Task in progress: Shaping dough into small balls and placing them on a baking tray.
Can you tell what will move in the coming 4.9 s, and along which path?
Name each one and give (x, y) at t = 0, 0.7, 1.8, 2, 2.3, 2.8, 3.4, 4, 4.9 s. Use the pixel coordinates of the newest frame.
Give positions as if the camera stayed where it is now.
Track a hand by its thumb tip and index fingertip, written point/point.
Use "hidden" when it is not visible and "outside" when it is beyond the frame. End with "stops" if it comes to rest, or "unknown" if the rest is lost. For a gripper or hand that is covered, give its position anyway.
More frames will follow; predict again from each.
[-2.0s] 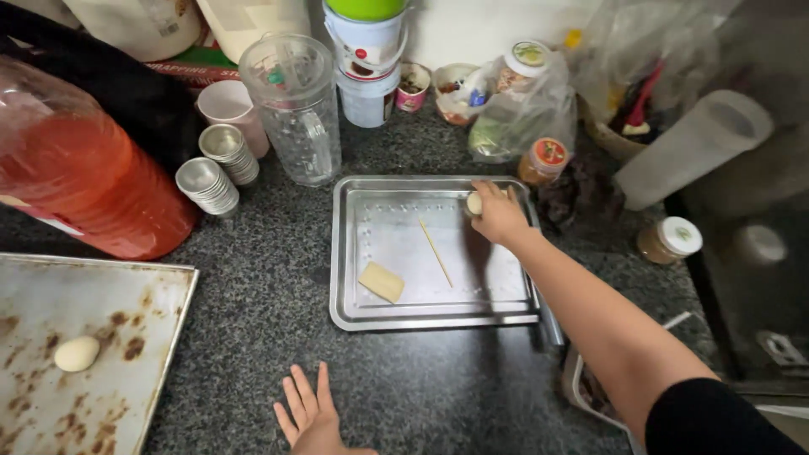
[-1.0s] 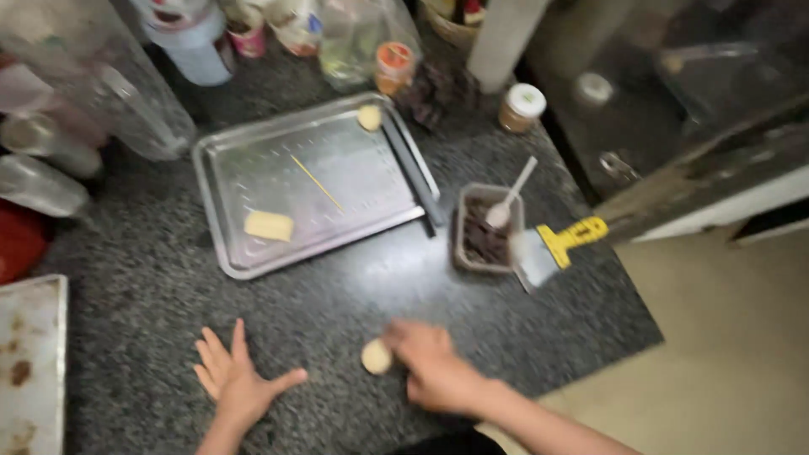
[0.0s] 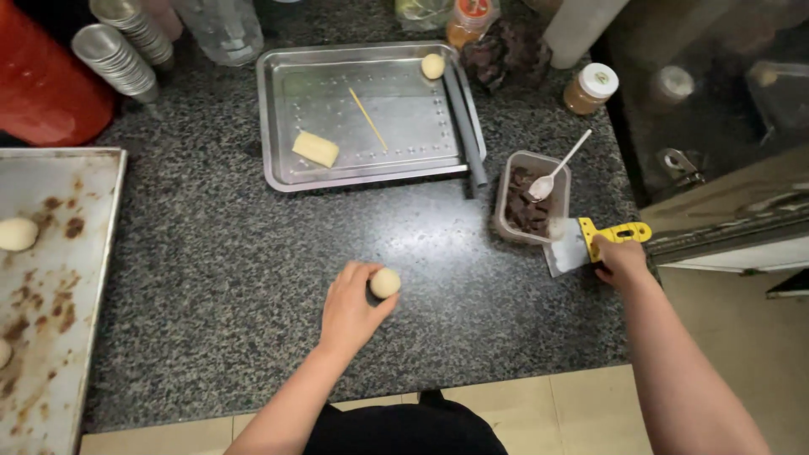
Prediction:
pale dough ball: (386, 282) (378, 279) (367, 278) stops
yellow-handled metal scraper: (590, 240) (634, 247) (421, 285) (411, 284) (403, 283) (396, 282) (390, 281) (398, 275) (395, 261)
left hand: (394, 299)/(380, 273) (384, 301)/(365, 269) (377, 299)/(361, 266) (376, 299)/(360, 267) (377, 298)/(359, 267) (375, 298)/(359, 269) (375, 302)/(359, 270) (375, 298)/(358, 267) (380, 304)/(363, 268)
right hand: (591, 234)/(601, 245) (657, 226)/(661, 225) (408, 293)/(414, 279) (399, 291)/(405, 281) (394, 288)/(398, 279) (389, 288)/(395, 286) (384, 287)/(391, 285) (388, 286)/(401, 285) (395, 267)/(369, 270)

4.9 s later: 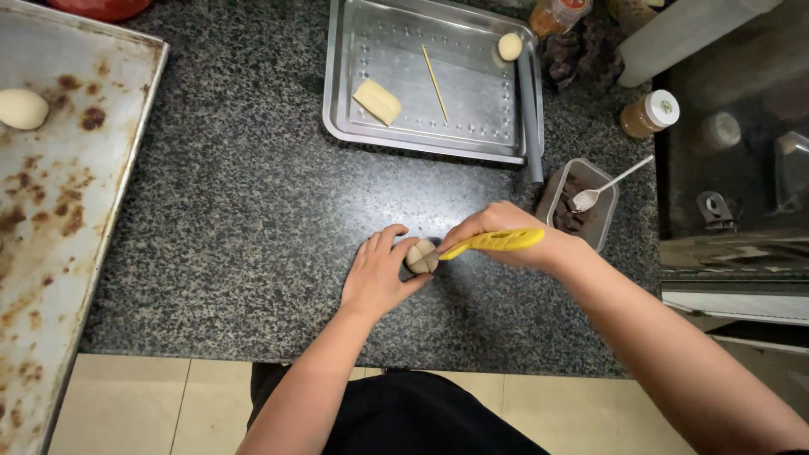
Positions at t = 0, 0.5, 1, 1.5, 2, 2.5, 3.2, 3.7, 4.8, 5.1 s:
pale dough ball: (422, 257) (422, 256) (422, 255) (419, 254) (416, 252) (426, 254) (393, 196) (362, 183) stops
pale dough ball: (509, 45) (509, 45) (509, 45) (509, 45) (509, 45) (509, 45) (509, 45) (509, 45) (541, 50) (455, 229)
yellow-handled metal scraper: (473, 244) (465, 244) (465, 245) (459, 253) (451, 256) (548, 277) (536, 278) (521, 258) (530, 251) (520, 261)
left hand: (427, 281)/(415, 241) (427, 280)/(414, 239) (427, 280)/(415, 238) (427, 278)/(418, 238) (428, 278)/(419, 235) (437, 267)/(423, 226) (403, 212)/(402, 179) (459, 130)/(452, 116) (536, 68)/(547, 23) (459, 242)/(453, 196)
right hand: (466, 249)/(438, 246) (465, 250)/(435, 246) (469, 249)/(436, 247) (457, 258)/(431, 251) (453, 256)/(431, 253) (524, 281)/(529, 271) (513, 275)/(508, 278) (503, 251)/(518, 245) (513, 241)/(551, 226) (503, 253)/(519, 246)

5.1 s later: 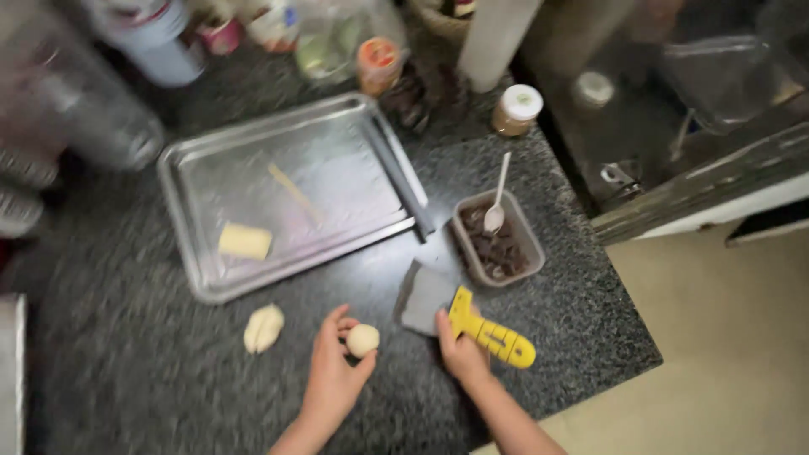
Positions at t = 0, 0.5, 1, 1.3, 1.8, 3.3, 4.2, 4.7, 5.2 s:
pale dough ball: (363, 339) (363, 364) (357, 373) (357, 371) (358, 369) (359, 371) (356, 371) (356, 369) (366, 361)
yellow-handled metal scraper: (461, 316) (447, 343) (388, 377) (381, 373) (371, 365) (382, 360) (376, 366) (378, 371) (455, 341)
left hand: (373, 349)/(348, 307) (374, 382)/(352, 349) (369, 384)/(355, 355) (370, 385)/(350, 352) (368, 382)/(348, 348) (374, 393)/(351, 356) (373, 390)/(352, 350) (373, 399)/(350, 357) (379, 373)/(354, 344)
right hand: (440, 317)/(455, 300) (426, 351)/(432, 344) (378, 383)/(378, 363) (374, 381)/(374, 365) (369, 374)/(382, 374) (380, 364)/(361, 367) (378, 362)/(360, 367) (394, 369)/(369, 369) (470, 345)/(447, 314)

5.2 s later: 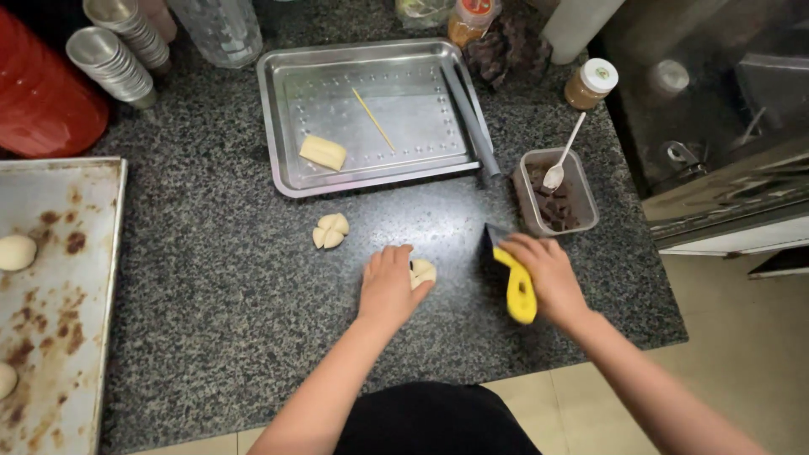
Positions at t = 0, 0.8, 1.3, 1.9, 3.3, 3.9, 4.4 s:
pale dough ball: (421, 272) (447, 259) (426, 213) (426, 209) (430, 184) (421, 118) (421, 118)
small dough piece: hidden hidden (470, 220) (470, 221) (433, 258) hidden hidden
small dough piece: hidden hidden (463, 204) (459, 205) (413, 239) (392, 270) (382, 279)
left hand: (430, 285)/(411, 256) (450, 260)/(452, 240) (423, 198)/(426, 193) (419, 214)/(430, 199) (401, 210)/(397, 178) (398, 275)/(391, 267) (338, 305)/(305, 270)
right hand: (520, 274)/(504, 242) (527, 280)/(509, 250) (475, 248)/(483, 236) (459, 226)/(466, 213) (426, 181)/(428, 167) (426, 238)/(429, 213) (434, 262)/(409, 230)

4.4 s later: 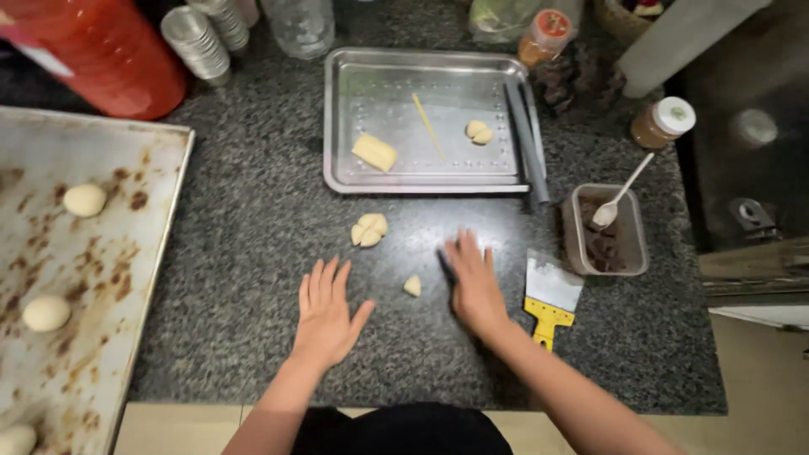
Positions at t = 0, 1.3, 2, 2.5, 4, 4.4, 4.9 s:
left hand: (366, 304)/(340, 264) (372, 298)/(338, 256) (372, 297)/(340, 255) (375, 299)/(342, 257) (375, 297)/(341, 256) (376, 299)/(342, 256) (395, 322)/(391, 287)
right hand: (467, 279)/(448, 243) (471, 273)/(463, 236) (474, 309)/(447, 284) (468, 289)/(453, 247) (434, 299)/(434, 257) (429, 287)/(445, 248) (497, 317)/(503, 275)

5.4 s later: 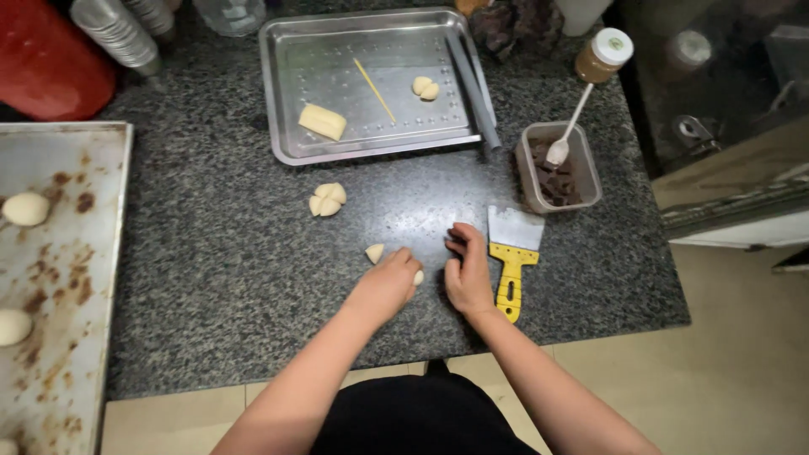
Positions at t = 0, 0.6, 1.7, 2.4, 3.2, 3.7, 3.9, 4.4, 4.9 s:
small dough piece: (417, 277) (45, 410) outside stops
left hand: (411, 285)/(416, 272) (67, 416)/(36, 403) outside/(19, 424) (324, 294)/(257, 243) stops
right hand: (457, 259)/(458, 226) (442, 255)/(446, 232) (421, 266)/(425, 240) (370, 277)/(334, 248) (383, 239)/(350, 204) (381, 254)/(344, 218) (405, 259)/(367, 225) (395, 245)/(361, 220) (382, 232)/(348, 199)

